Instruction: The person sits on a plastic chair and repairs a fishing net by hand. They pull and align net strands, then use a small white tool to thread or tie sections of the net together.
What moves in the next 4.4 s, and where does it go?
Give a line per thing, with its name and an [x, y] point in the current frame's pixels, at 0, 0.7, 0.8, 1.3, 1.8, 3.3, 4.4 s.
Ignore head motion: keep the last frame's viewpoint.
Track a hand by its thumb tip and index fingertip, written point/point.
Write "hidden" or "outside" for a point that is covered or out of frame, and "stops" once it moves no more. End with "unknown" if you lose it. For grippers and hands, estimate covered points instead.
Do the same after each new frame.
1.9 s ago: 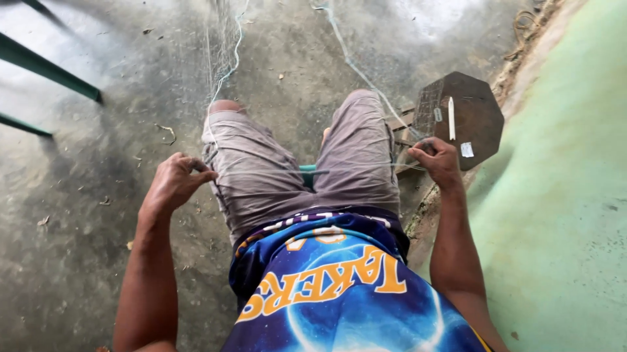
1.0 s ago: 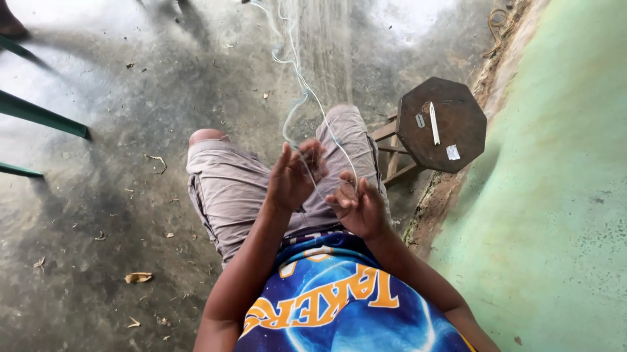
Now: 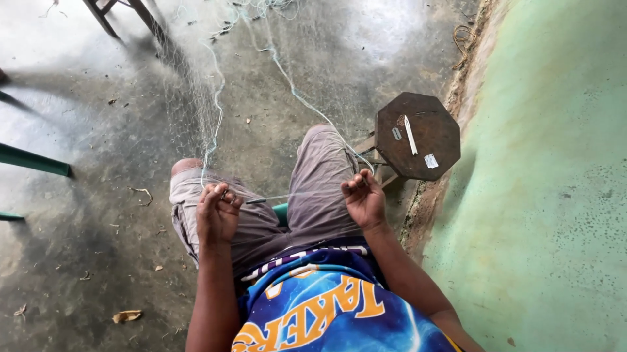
fishing net with light blue rope: [211, 83] [198, 58] [195, 56] [204, 39] [183, 53] [238, 7] outside
left hand: [221, 188]/[215, 195] [186, 219]/[170, 228] [159, 217]/[147, 227] [110, 191]/[99, 203] [102, 192]/[86, 209] [100, 151]/[104, 132] [208, 41]/[213, 39]
right hand: [370, 173]/[364, 170] [377, 134]/[385, 124] [404, 124]/[408, 117] [392, 151]/[396, 151] [388, 155]/[391, 158] [406, 143]/[405, 140] [405, 126]/[404, 125]

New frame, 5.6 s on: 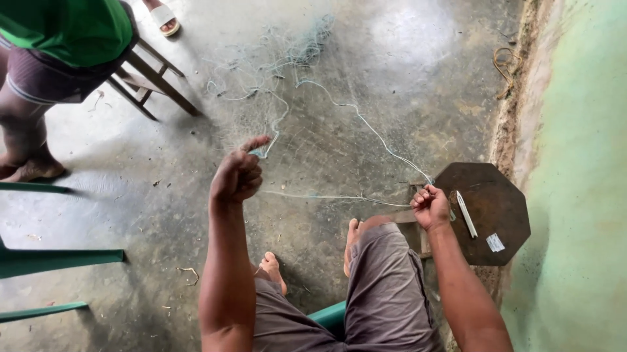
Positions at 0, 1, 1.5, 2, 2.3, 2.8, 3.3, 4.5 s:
fishing net with light blue rope: [269, 93] [232, 98] [234, 103] [249, 101] [285, 107] [282, 96] [273, 95] [196, 99]
small metal razor blade: [449, 214] [449, 214] [449, 214] [449, 214] [449, 214] [449, 214] [449, 214] [449, 197]
left hand: [244, 155]/[264, 139] [223, 142]/[208, 152] [240, 151]/[238, 140] [245, 127]/[252, 126] [260, 126]/[262, 130] [236, 122]/[242, 123] [228, 128]/[232, 131] [223, 138]/[227, 137]
right hand: [429, 185]/[426, 186] [381, 184]/[378, 185] [376, 187]/[373, 187] [392, 186]/[390, 187] [382, 190]/[382, 192] [438, 221]/[437, 220] [443, 221]/[457, 216] [435, 195]/[436, 196]

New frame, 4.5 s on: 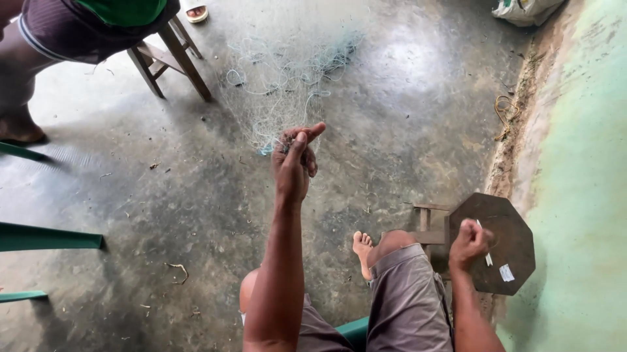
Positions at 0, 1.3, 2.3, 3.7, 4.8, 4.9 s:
fishing net with light blue rope: [282, 88] [306, 89] [308, 95] [311, 126] [260, 74] [263, 84]
left hand: [300, 134]/[304, 133] [310, 131]/[312, 129] [315, 131]/[299, 139] [254, 160]/[245, 172] [285, 138]/[271, 148] [288, 151]/[272, 161]
right hand: [466, 220]/[467, 222] [398, 120]/[392, 122] [410, 115]/[404, 115] [314, 262]/[316, 264] [273, 287]/[278, 290] [275, 273]/[276, 275]

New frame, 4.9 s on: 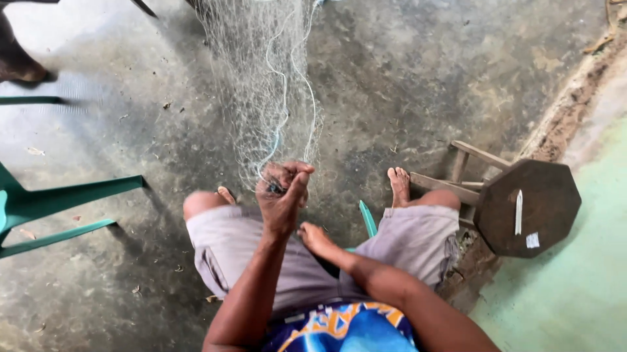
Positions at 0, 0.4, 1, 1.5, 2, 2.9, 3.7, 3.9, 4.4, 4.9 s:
fishing net with light blue rope: [269, 83] [271, 169] [298, 143] [314, 80] [297, 84] [277, 70] [272, 82] [278, 94] [262, 85] [253, 88]
small metal razor blade: hidden hidden hidden hidden hidden hidden hidden [394, 142] [316, 138] [307, 146]
left hand: [304, 174]/[286, 186] [308, 231]/[284, 240] [336, 203]/[313, 208] [355, 155]/[335, 160] [320, 148]/[309, 137] [287, 135]/[288, 130] [284, 147]/[266, 145] [289, 150]/[271, 145] stops
right hand: [298, 231]/[299, 231] [371, 170]/[365, 176] [483, 211]/[471, 213] [495, 195]/[483, 197] [444, 177]/[435, 180] [408, 172]/[399, 175] [404, 172]/[395, 174] [389, 145]/[383, 147] [316, 146]/[317, 137] [298, 156]/[306, 142]

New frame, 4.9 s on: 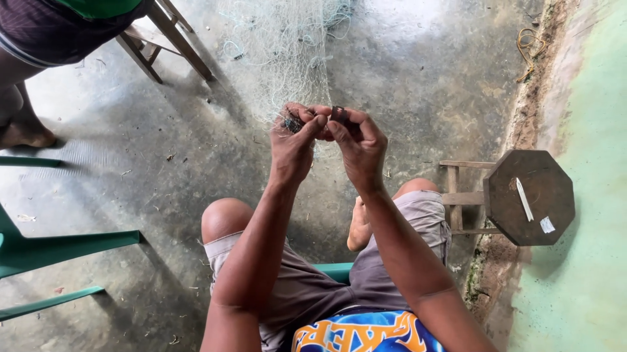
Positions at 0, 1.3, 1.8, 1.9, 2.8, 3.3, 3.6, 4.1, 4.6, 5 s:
fishing net with light blue rope: [292, 64] [285, 70] [285, 70] [285, 70] [305, 74] [313, 76] [307, 68] [292, 62] [285, 53] [281, 53]
small metal razor blade: [338, 113] [333, 111] [332, 111] [332, 112] hidden hidden hidden [356, 136] [348, 116] [329, 117]
left hand: [325, 116]/[309, 119] [322, 118]/[308, 124] [324, 120]/[309, 123] [324, 121]/[310, 123] [318, 127]/[301, 125] [325, 127]/[317, 119] [327, 119]/[317, 107] [324, 117]/[311, 108] stops
right hand: [331, 122]/[336, 112] [334, 113]/[331, 115] [334, 115]/[330, 118] [334, 117]/[331, 118] [384, 128]/[377, 134] [392, 139]/[386, 144] [386, 140]/[380, 146] [370, 132]/[364, 135] [349, 124]/[348, 119] [331, 122]/[333, 118]

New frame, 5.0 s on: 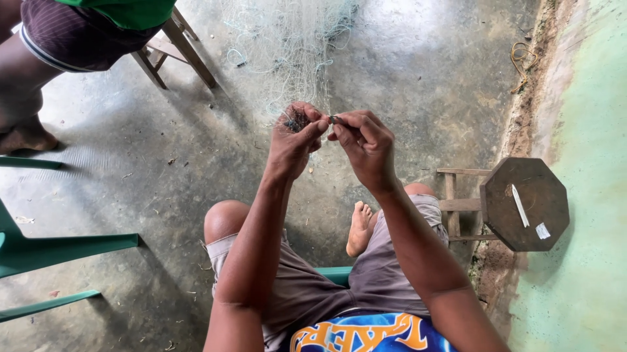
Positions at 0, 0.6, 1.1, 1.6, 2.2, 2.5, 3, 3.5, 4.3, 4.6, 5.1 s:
fishing net with light blue rope: [289, 59] [287, 64] [285, 70] [285, 73] [288, 68] [291, 68] [292, 73] [315, 94] [350, 93] [342, 97] [322, 101]
small metal razor blade: [334, 119] [330, 120] [333, 121] [330, 126] [333, 145] [371, 136] [386, 161] [434, 174] [499, 212] stops
octagonal wooden stool: [524, 204] [524, 204] [524, 204] [524, 204] [524, 204] [524, 204] [524, 204] [524, 204] [535, 206] [525, 200] [458, 168]
left hand: [329, 120]/[314, 113] [330, 124]/[315, 117] [328, 127]/[314, 118] [329, 132]/[316, 122] [326, 131]/[314, 122] [299, 123]/[298, 119] [278, 120]/[281, 120] [259, 116]/[255, 118] [269, 121]/[268, 128] [274, 121]/[274, 128] [272, 119]/[274, 119]
right hand: [336, 124]/[338, 120] [334, 123]/[334, 121] [332, 124]/[332, 124] [330, 128]/[329, 130] [336, 151]/[334, 145] [372, 142]/[378, 124] [387, 166]/[388, 160] [438, 177]/[438, 176] [537, 249]/[533, 252] [512, 231]/[497, 230] [424, 197]/[416, 204]

